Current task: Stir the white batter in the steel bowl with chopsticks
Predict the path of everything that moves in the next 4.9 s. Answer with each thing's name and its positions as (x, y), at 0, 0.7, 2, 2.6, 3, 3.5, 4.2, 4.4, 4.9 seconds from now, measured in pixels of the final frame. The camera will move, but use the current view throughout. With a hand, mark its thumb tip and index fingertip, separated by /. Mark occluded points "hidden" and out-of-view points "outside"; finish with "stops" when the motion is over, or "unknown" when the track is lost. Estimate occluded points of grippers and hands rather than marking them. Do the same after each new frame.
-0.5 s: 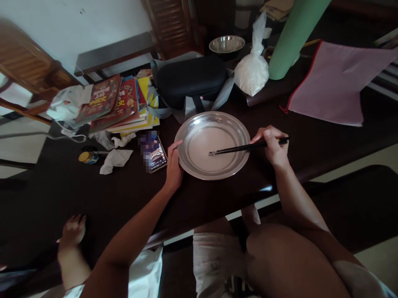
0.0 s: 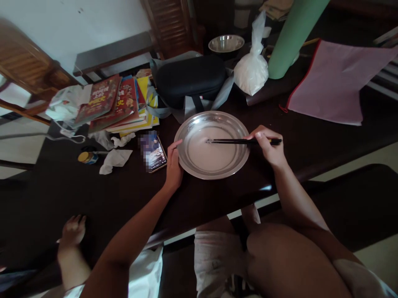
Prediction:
right hand: (256, 133)/(248, 142) (257, 133)/(248, 141) (261, 127)/(258, 131) (263, 126)/(261, 129) (258, 128)/(255, 129) (265, 127)/(260, 125) (264, 128)/(259, 125) (263, 129)/(257, 127) (259, 131)/(254, 128)

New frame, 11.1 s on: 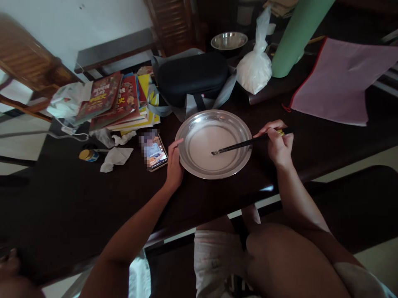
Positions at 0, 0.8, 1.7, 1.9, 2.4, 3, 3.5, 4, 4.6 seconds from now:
right hand: (266, 129)/(261, 133) (262, 131)/(256, 135) (260, 131)/(253, 132) (266, 129)/(259, 132) (260, 131)/(253, 131) (267, 129)/(260, 131) (262, 131)/(257, 134) (258, 132)/(253, 133) (265, 130)/(259, 133)

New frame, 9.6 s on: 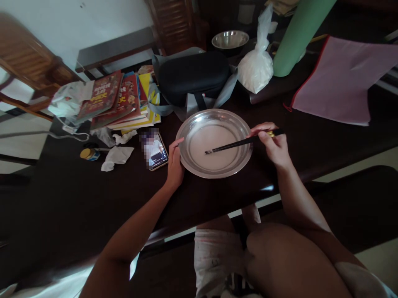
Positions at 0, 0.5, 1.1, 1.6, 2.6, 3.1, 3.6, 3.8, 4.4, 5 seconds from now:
pair of black chopsticks: (245, 142) (251, 135) (247, 141) (248, 137) (246, 141) (247, 136) (255, 138) (244, 140) (255, 139) (246, 137)
right hand: (261, 131)/(256, 132) (264, 129)/(258, 130) (262, 130)/(257, 131) (262, 130)/(256, 130) (260, 131)/(255, 132) (263, 130)/(256, 130) (270, 127)/(263, 131) (260, 131)/(254, 131) (270, 128)/(263, 132) (262, 130)/(256, 131)

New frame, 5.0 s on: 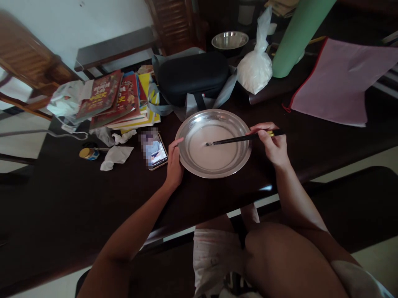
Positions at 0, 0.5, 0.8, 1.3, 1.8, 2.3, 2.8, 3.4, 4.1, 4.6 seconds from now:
pair of black chopsticks: (245, 137) (253, 137) (249, 137) (254, 140) (245, 142) (250, 136) (253, 141) (247, 137) (244, 141) (248, 137)
right hand: (260, 130)/(255, 131) (268, 128)/(263, 129) (264, 130)/(259, 128) (268, 128)/(262, 132) (260, 132)/(254, 134) (265, 129)/(258, 131) (267, 129)/(261, 133) (262, 130)/(255, 131) (259, 132)/(254, 133) (262, 130)/(256, 131)

